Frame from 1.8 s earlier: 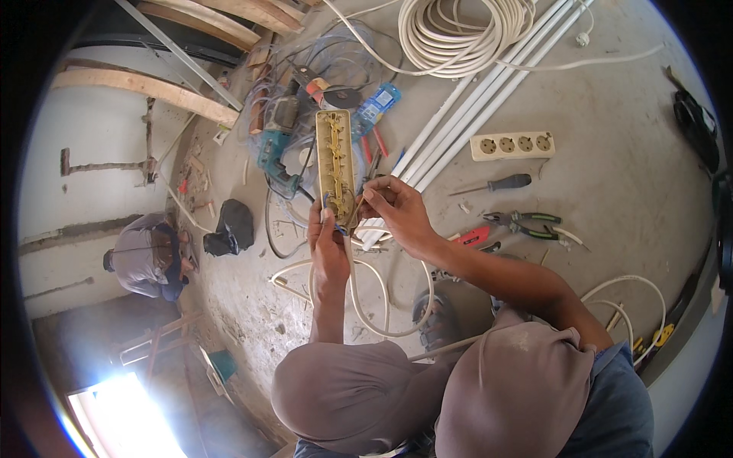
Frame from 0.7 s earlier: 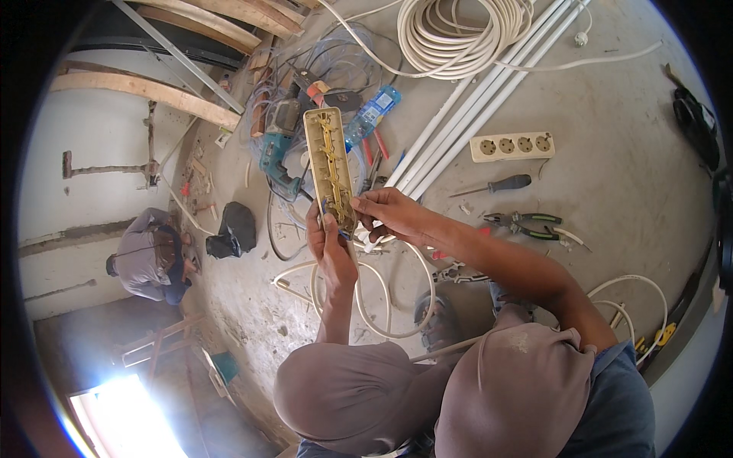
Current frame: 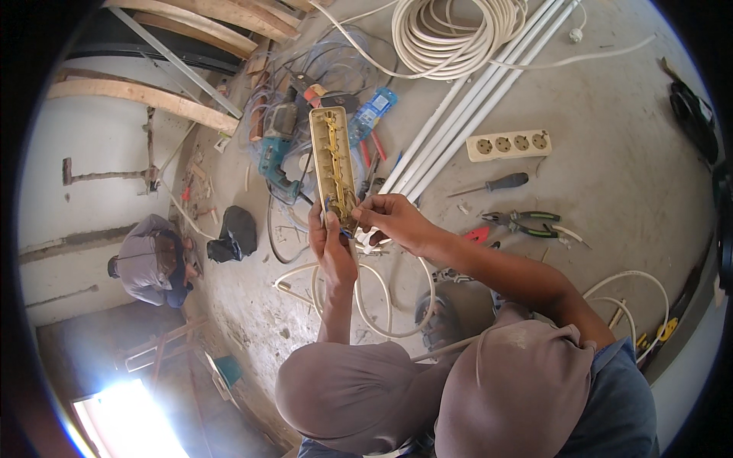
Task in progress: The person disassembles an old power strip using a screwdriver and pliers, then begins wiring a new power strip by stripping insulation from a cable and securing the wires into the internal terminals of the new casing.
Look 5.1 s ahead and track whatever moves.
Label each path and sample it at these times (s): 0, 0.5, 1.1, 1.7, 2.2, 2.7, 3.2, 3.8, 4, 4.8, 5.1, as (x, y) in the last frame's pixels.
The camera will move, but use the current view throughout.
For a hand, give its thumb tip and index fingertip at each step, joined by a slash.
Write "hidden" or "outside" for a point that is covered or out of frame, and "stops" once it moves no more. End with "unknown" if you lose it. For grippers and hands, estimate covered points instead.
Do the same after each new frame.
open cream power strip base with brass contacts: (333, 167) (337, 166) (344, 167) (325, 167) (329, 192) (316, 226) (310, 232) (303, 229) (302, 231) (312, 222) (310, 223)
looped white power cable: (392, 335) (394, 335) (397, 337) (421, 323) (442, 321) (447, 324) (450, 313) (433, 328) stops
left hand: (331, 215)/(328, 195) (331, 216)/(329, 197) (335, 213)/(341, 194) (331, 203)/(330, 188) (340, 223)/(336, 206) (344, 244)/(331, 223) (348, 249)/(332, 228) (334, 256)/(324, 225) (332, 258)/(323, 229) (334, 246)/(333, 219) (297, 236)/(335, 214)
right hand: (357, 208)/(359, 221) (358, 213)/(361, 220) (357, 213)/(365, 214) (360, 219)/(364, 218) (362, 234)/(354, 235) (358, 254)/(362, 249) (361, 252)/(364, 248) (360, 265)/(367, 277) (355, 266)/(356, 267) (353, 264)/(362, 249) (354, 275)/(352, 254)

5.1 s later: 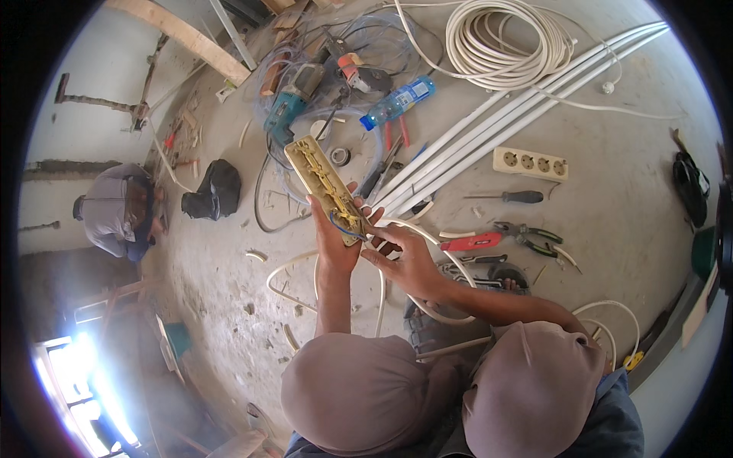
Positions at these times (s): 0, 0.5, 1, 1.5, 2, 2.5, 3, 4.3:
open cream power strip base with brass contacts: (326, 188) (321, 204) (326, 209) (338, 190) (342, 195) (335, 189) (348, 174) (415, 161)
looped white power cable: (447, 321) (453, 317) (443, 317) (414, 330) (410, 337) (407, 337) (414, 333) (395, 342)
screwdriver with dark grey handle: (515, 197) (515, 197) (515, 197) (515, 197) (515, 197) (503, 194) (535, 196) (535, 196)
left hand: (311, 199)/(354, 186) (305, 216)/(347, 198) (315, 218)/(349, 205) (323, 192)/(361, 189) (332, 205)/(365, 207) (328, 213)/(354, 209) (357, 232)/(367, 217) (393, 225)/(406, 220)
right hand: (370, 254)/(370, 232) (372, 252)/(369, 236) (363, 240)/(366, 241) (492, 191)/(486, 182) (496, 224)/(493, 217) (508, 194)/(498, 180) (506, 221)/(501, 205) (409, 221)/(405, 215)

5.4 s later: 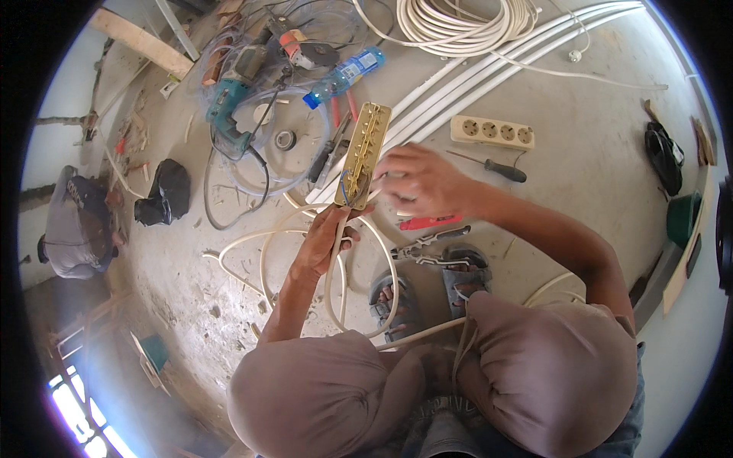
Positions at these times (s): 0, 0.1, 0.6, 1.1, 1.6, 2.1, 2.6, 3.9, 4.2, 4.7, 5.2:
open cream power strip base with brass contacts: (362, 156) (365, 149) (370, 133) (368, 137) (339, 149) (329, 150) (342, 147) (366, 134) (371, 135) (378, 134) (356, 151)
looped white power cable: (362, 337) (362, 338) (375, 333) (391, 320) (358, 331) stops
small white plastic cable clamp: (434, 185) (434, 185) (434, 185) (434, 185) (434, 185) (438, 187) (357, 204) hidden hidden hidden hidden
left hand: (339, 207)/(353, 204) (343, 205)/(357, 204) (357, 201)/(372, 199) (361, 197)/(372, 191) (331, 202)/(339, 193) (320, 203)/(318, 205) (323, 200)/(332, 198) (348, 207)/(335, 193) (350, 207)/(338, 197) (350, 203)/(351, 196) (336, 199)/(344, 193)
right hand: (387, 194)/(383, 188) (374, 209)/(373, 203) (367, 198)/(367, 189) (373, 195)/(366, 188) (420, 150)/(412, 141) (452, 198)/(447, 191) (379, 212)/(377, 204) (353, 203)/(328, 187) (355, 200)/(345, 186) (356, 197)/(348, 184) (417, 185)/(415, 171)

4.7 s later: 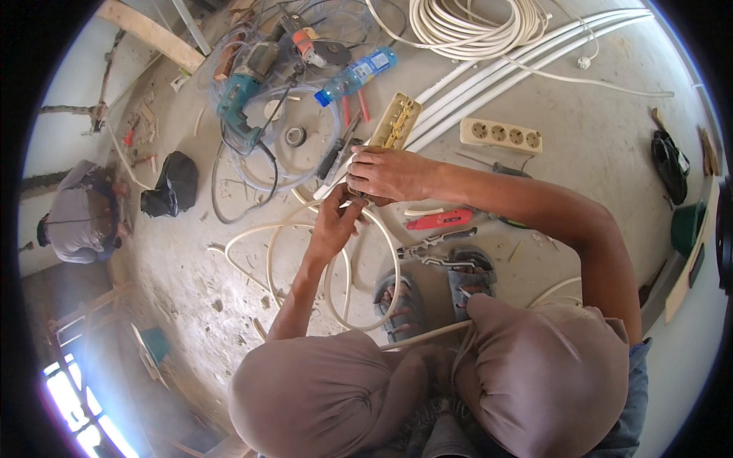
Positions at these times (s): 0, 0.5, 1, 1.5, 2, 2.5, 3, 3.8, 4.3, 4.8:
open cream power strip base with brass contacts: (389, 133) (366, 149) (364, 148) (372, 146) (369, 146) (358, 150) (366, 147) (380, 142) stops
looped white power cable: (362, 329) (358, 329) (359, 331) (362, 331) (358, 330) (358, 332) (368, 333) (380, 330) stops
left hand: (359, 201)/(360, 194) (345, 196)/(353, 191) (345, 200)/(350, 190) (355, 202)/(360, 196) (346, 201)/(351, 199) (346, 198)/(348, 196) (355, 197)/(355, 195) (372, 195)/(371, 195) (379, 197)/(375, 189) (379, 198)/(372, 193)
right hand: (366, 195)/(358, 182) (426, 185)/(425, 171) (392, 199)/(391, 192) (367, 206)/(359, 194) (364, 210)/(352, 197) (461, 201)/(462, 193) (444, 191)/(443, 184) (383, 195)/(375, 189) (381, 188)/(379, 183) (380, 191)/(383, 186)

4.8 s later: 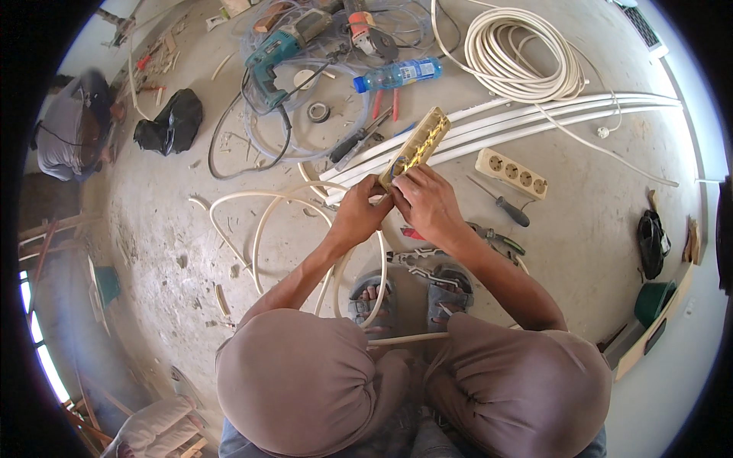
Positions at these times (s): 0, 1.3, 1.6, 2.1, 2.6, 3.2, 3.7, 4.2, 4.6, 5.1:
open cream power strip base with brass contacts: (416, 148) (409, 147) (412, 149) (407, 148) (410, 143) (413, 143) (406, 148) (407, 153) (406, 153) (376, 150)
looped white power cable: (361, 326) (345, 324) (345, 323) (357, 324) (358, 321) (360, 320) (364, 321) (367, 320) (365, 321) (331, 319)
screwdriver with dark grey handle: (506, 206) (506, 206) (506, 206) (506, 203) (507, 217) (470, 220) (438, 193) (439, 183) (438, 180) (500, 218)
left hand: (393, 197)/(386, 191) (379, 192)/(373, 191) (379, 188)/(374, 190) (386, 190)/(372, 187) (392, 199)/(372, 193) (394, 199)/(376, 192) (398, 190)/(377, 188) (398, 192)/(378, 190) (393, 189)/(373, 187) (359, 183)/(348, 165)
right hand: (398, 192)/(402, 187) (386, 190)/(386, 185) (389, 189)/(385, 185) (518, 207)/(521, 188) (513, 226)/(510, 208) (487, 237)/(477, 211) (458, 213)/(448, 183) (461, 191)/(442, 149) (448, 191)/(439, 161) (509, 233)/(512, 219)

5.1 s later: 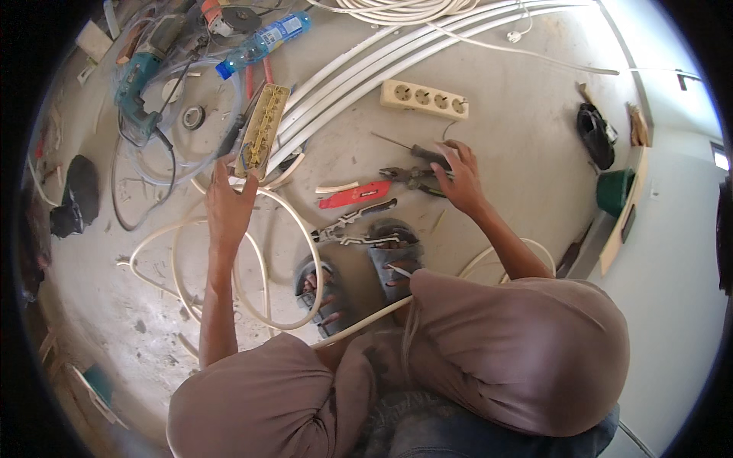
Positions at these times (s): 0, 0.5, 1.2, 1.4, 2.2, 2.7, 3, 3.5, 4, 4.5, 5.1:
open cream power strip base with brass contacts: (261, 131) (263, 132) (271, 125) (270, 122) (279, 120) (281, 121) (281, 122) (287, 118) (293, 116) (302, 110) (304, 118)
looped white power cable: (284, 326) (284, 325) (286, 323) (291, 326) (302, 321) (306, 320) (303, 321) (303, 322) (300, 320) (294, 322) (294, 322)
left hand: (255, 173)/(239, 159) (252, 183)/(254, 167) (261, 178)/(254, 158) (260, 180)/(251, 160) (265, 173)/(263, 148) (262, 168)/(266, 148) (259, 171)/(264, 149) (264, 168)/(269, 150) (268, 169)/(266, 149) (273, 173)/(270, 150) (275, 175)/(273, 151)
right hand: (439, 166)/(437, 150) (438, 227)/(429, 220) (309, 164)/(303, 157) (269, 162)/(264, 156) (278, 159)/(274, 153) (291, 167)/(274, 160) (289, 165)/(274, 159) (286, 168)/(284, 158) (285, 170)/(281, 162) (293, 168)/(278, 161) (292, 178)/(287, 168)

